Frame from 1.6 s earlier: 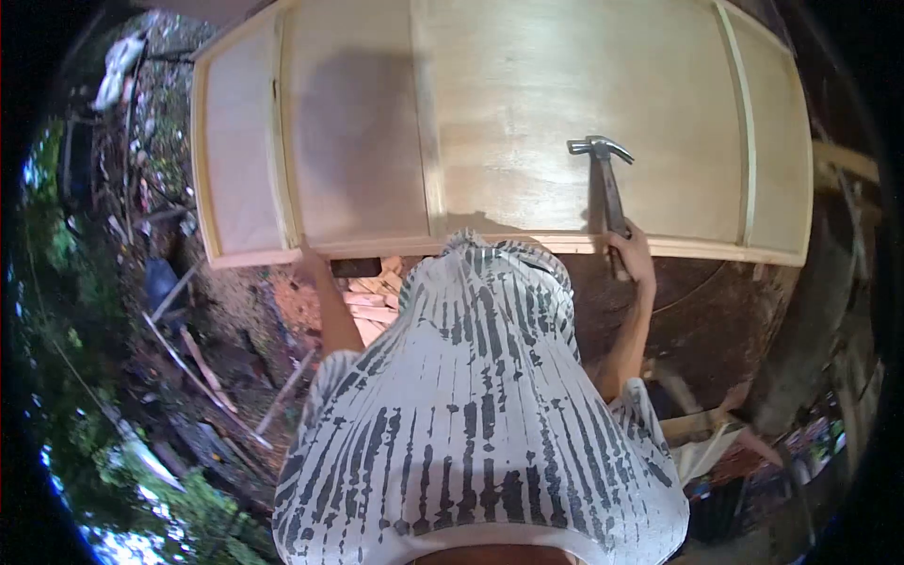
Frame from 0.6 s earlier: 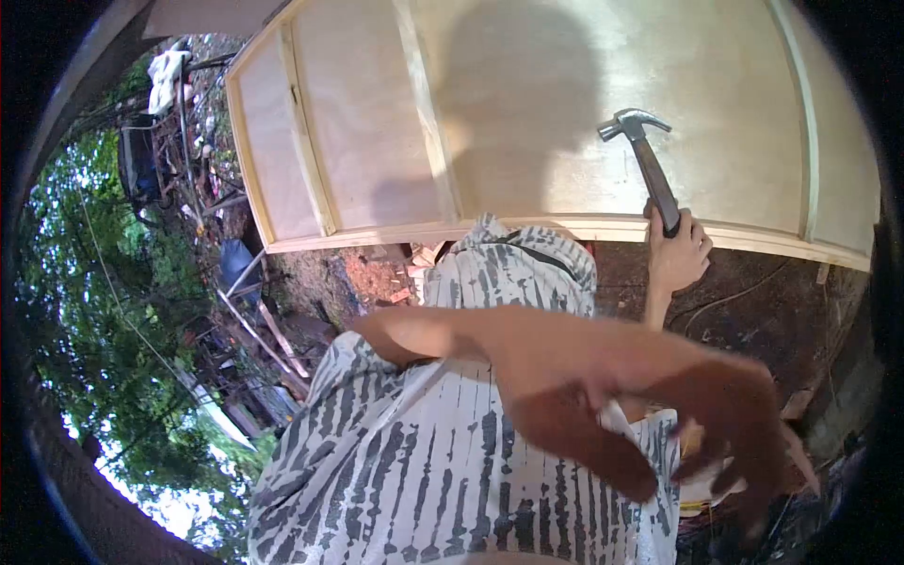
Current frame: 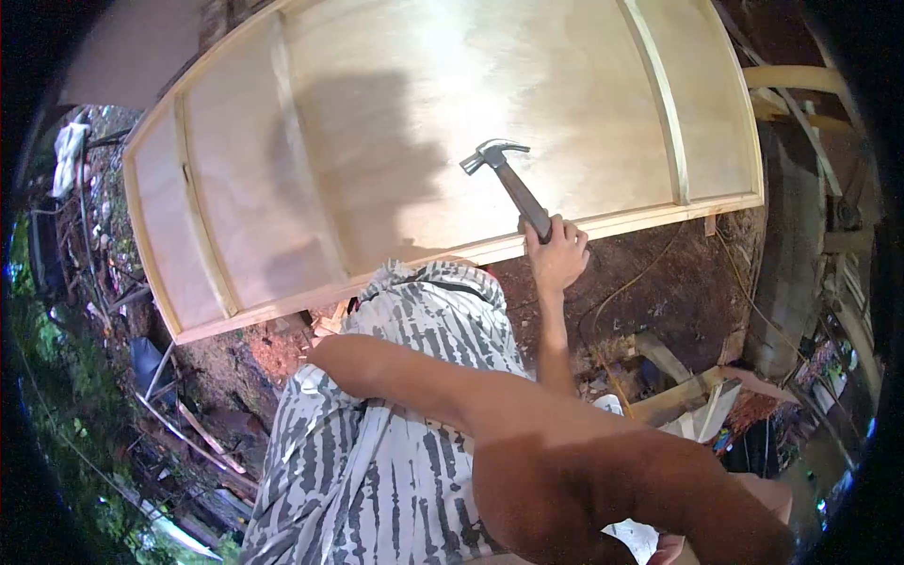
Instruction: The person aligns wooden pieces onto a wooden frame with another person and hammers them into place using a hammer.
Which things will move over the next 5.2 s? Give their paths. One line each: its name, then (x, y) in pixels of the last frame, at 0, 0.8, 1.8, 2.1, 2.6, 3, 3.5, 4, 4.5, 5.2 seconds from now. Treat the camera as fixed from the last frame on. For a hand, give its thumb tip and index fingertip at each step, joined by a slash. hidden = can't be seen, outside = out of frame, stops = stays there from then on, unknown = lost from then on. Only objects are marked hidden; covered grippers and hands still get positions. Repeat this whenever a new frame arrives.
claw hammer with dark wooden handle: (514, 185) (512, 184) (516, 185) (515, 185) (515, 185) (515, 185) (514, 185) (515, 186) (545, 230) (541, 226)
left hand: outside outside outside outside outside outside outside (290, 550)/(365, 552) (279, 232)/(330, 240) (299, 242)/(374, 238)

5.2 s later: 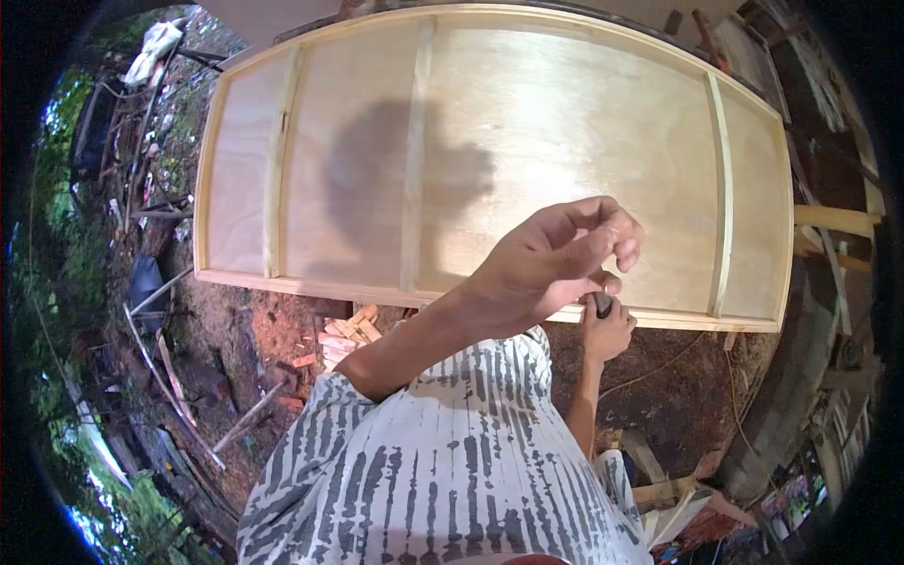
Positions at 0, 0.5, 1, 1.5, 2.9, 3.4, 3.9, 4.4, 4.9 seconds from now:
claw hammer with dark wooden handle: (602, 301) (590, 260) stops
left hand: (601, 232)/(606, 254) outside/(666, 560) outside outside outside outside outside outside/(622, 558) outside/(635, 536)

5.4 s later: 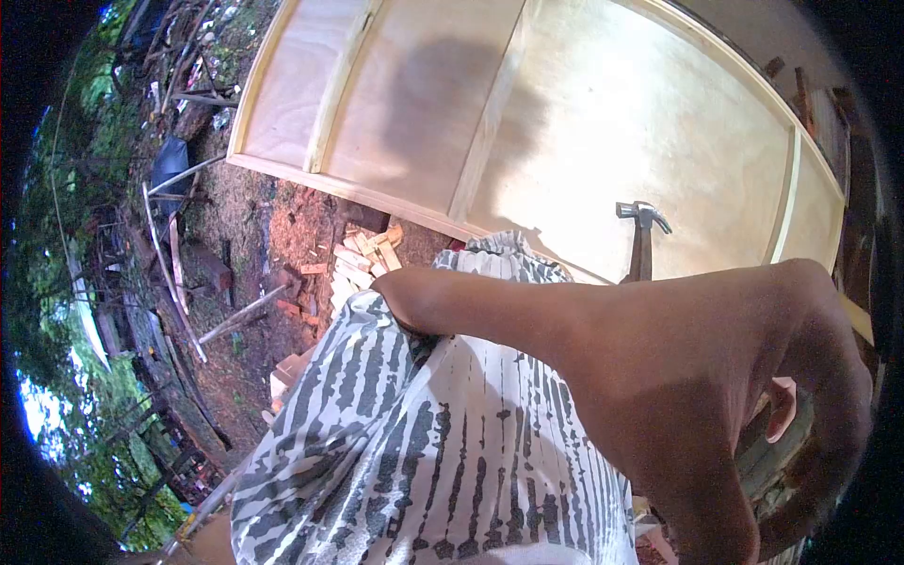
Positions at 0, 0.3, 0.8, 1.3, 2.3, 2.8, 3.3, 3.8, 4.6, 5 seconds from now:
claw hammer with dark wooden handle: (643, 249) (643, 249) (643, 248) (627, 206) (643, 250) stops
left hand: (736, 464)/(755, 430) (743, 485)/(760, 449) (743, 474)/(754, 433) (717, 341)/(720, 311) (423, 183)/(417, 175) stops

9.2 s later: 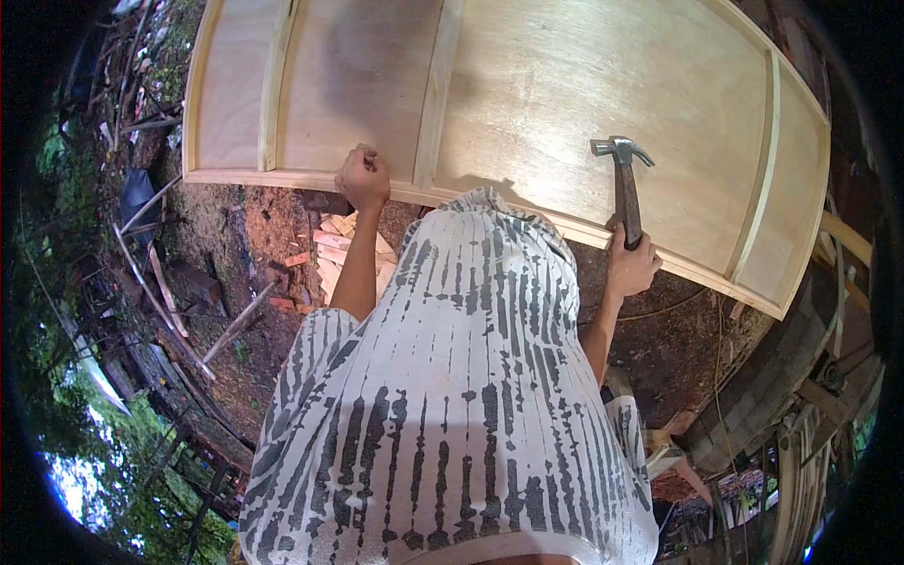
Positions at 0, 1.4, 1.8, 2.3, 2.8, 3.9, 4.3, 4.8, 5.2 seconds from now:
left hand: (375, 159)/(373, 155) (375, 159)/(373, 155) (376, 159)/(373, 154) (375, 159)/(373, 154) (375, 159)/(373, 155) (372, 159)/(361, 158) (370, 168)/(362, 166) (373, 157)/(365, 153) (463, 140)/(464, 129)

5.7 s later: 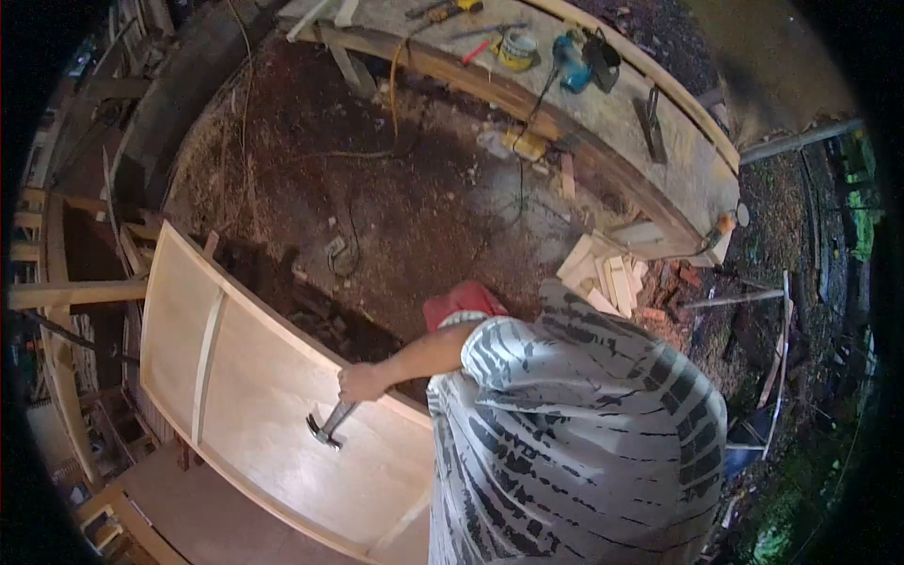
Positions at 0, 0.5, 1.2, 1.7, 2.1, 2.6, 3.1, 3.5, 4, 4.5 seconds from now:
left hand: (406, 435)/(402, 436) (467, 455)/(468, 456) (453, 459)/(459, 454) (451, 450)/(452, 460) (457, 452)/(462, 459) (457, 461)/(471, 457) (460, 460)/(475, 455) (473, 469)/(480, 461) (477, 458)/(482, 456) (476, 449)/(483, 449)
right hand: (359, 397)/(352, 393) (288, 444)/(241, 392) (605, 296)/(605, 287) (585, 277)/(586, 276) (410, 188)/(398, 184) unknown

